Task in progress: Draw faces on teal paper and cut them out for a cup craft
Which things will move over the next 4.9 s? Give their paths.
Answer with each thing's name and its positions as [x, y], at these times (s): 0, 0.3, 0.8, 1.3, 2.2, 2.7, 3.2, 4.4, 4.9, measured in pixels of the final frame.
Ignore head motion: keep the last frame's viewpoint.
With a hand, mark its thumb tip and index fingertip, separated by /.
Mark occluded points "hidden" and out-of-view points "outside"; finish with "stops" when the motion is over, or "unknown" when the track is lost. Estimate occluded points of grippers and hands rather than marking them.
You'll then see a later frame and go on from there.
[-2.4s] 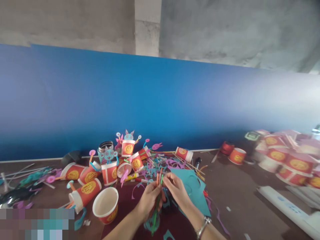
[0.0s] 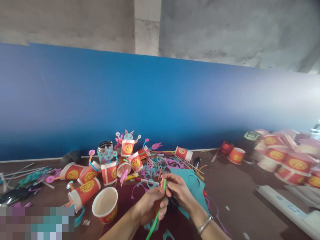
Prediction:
bundle of green and orange straws: [161, 200] [161, 198] [161, 200] [161, 200] [154, 192] [152, 190] [147, 186] stops
large white tape roll: hidden hidden hidden hidden hidden [164, 163] [163, 168] [156, 176] [156, 177]
left hand: [166, 190]/[169, 196] [165, 187]/[168, 192] [166, 188]/[169, 192] [168, 189]/[169, 193] [160, 181]/[161, 186] [156, 179]/[158, 182] [151, 174]/[152, 178] [152, 173]/[155, 179] [152, 173]/[153, 182]
right hand: [165, 182]/[162, 178] [169, 174]/[166, 172] [163, 178]/[161, 170] [162, 179]/[161, 170] [170, 176]/[166, 173] [166, 158]/[166, 162] [168, 170]/[166, 176] [158, 184]/[159, 193] [157, 187]/[157, 192]

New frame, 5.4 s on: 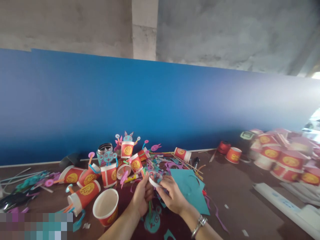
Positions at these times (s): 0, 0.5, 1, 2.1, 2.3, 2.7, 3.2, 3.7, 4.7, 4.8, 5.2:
bundle of green and orange straws: [147, 189] [148, 188] [148, 189] [162, 206] [164, 210] [164, 207] [155, 196] [153, 195] [149, 187] [150, 188] [152, 185]
large white tape roll: [155, 180] [157, 181] [160, 179] [165, 172] stops
left hand: [149, 172]/[151, 184] [149, 173]/[151, 183] [151, 174]/[150, 185] [173, 211]/[174, 215] [174, 216]/[177, 223] [172, 206]/[175, 216] [163, 183]/[163, 192] [160, 181]/[161, 189] [155, 175]/[154, 178] [156, 176]/[156, 178] [162, 181]/[163, 179]
right hand: [158, 187]/[160, 194] [159, 186]/[161, 192] [165, 184]/[159, 178] [175, 177]/[167, 168] [184, 175]/[180, 166] [188, 173]/[183, 168] [176, 187]/[174, 183] [176, 186]/[174, 187] [163, 177]/[160, 179] unknown

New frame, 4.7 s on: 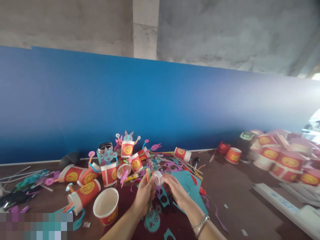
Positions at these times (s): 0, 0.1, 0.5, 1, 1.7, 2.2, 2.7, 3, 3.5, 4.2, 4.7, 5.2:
left hand: [155, 175]/[155, 177] [157, 176]/[156, 178] [163, 181]/[164, 179] [162, 179]/[160, 176] [161, 180]/[161, 177] [161, 181]/[162, 180] [162, 181]/[163, 179] [158, 178]/[158, 172] [158, 178]/[159, 172] [159, 179]/[161, 177] stops

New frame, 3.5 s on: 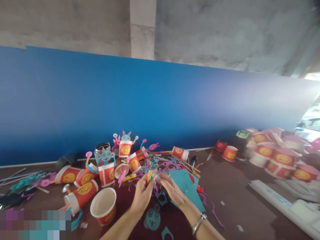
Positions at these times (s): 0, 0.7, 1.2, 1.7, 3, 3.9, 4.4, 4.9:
left hand: [156, 177]/[157, 171] [157, 178]/[159, 176] [155, 177]/[156, 174] [156, 178]/[157, 176] [156, 178]/[158, 176] [158, 179]/[156, 176] [154, 176]/[153, 177] [153, 175]/[153, 181]
right hand: [160, 180]/[156, 185] [161, 182]/[152, 178] [162, 186]/[157, 187] [159, 184]/[154, 184] unknown

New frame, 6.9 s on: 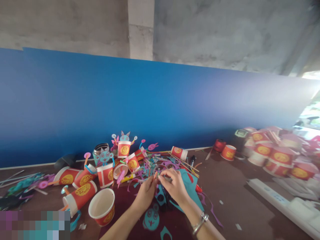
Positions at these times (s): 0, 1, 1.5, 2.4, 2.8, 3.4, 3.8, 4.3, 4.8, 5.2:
small clear tape roll: [165, 179] [163, 178] [164, 184] [159, 181] [157, 180] [157, 182] [159, 183] [161, 180] stops
left hand: [158, 178]/[158, 185] [158, 180]/[158, 188] [158, 188]/[160, 183] [151, 182]/[154, 173] [149, 181]/[152, 176] [151, 183]/[153, 180] [151, 183]/[153, 183] [151, 176]/[154, 182] [152, 174]/[152, 181] [152, 175]/[150, 181]
right hand: [160, 176]/[160, 179] [158, 176]/[158, 173] [160, 177]/[161, 181] [160, 175]/[157, 173] [157, 183]/[156, 169] [158, 185]/[155, 178] [155, 186]/[155, 180] [162, 182]/[159, 177] [163, 180]/[160, 175] [164, 179]/[161, 174]

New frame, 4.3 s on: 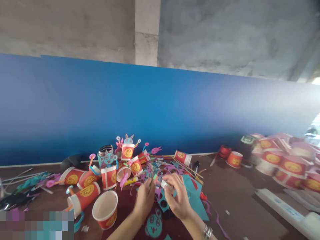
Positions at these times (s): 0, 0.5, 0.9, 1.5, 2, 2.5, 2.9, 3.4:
bundle of green and orange straws: [152, 186] [151, 187] [151, 187] [151, 194] [154, 199] [154, 194] [152, 191] [153, 197]
left hand: [154, 180]/[157, 186] [155, 178]/[155, 185] [156, 179]/[153, 185] [155, 177]/[154, 187] [159, 181]/[160, 189] [162, 183]/[163, 183] [158, 179]/[159, 183] [160, 180]/[159, 181]

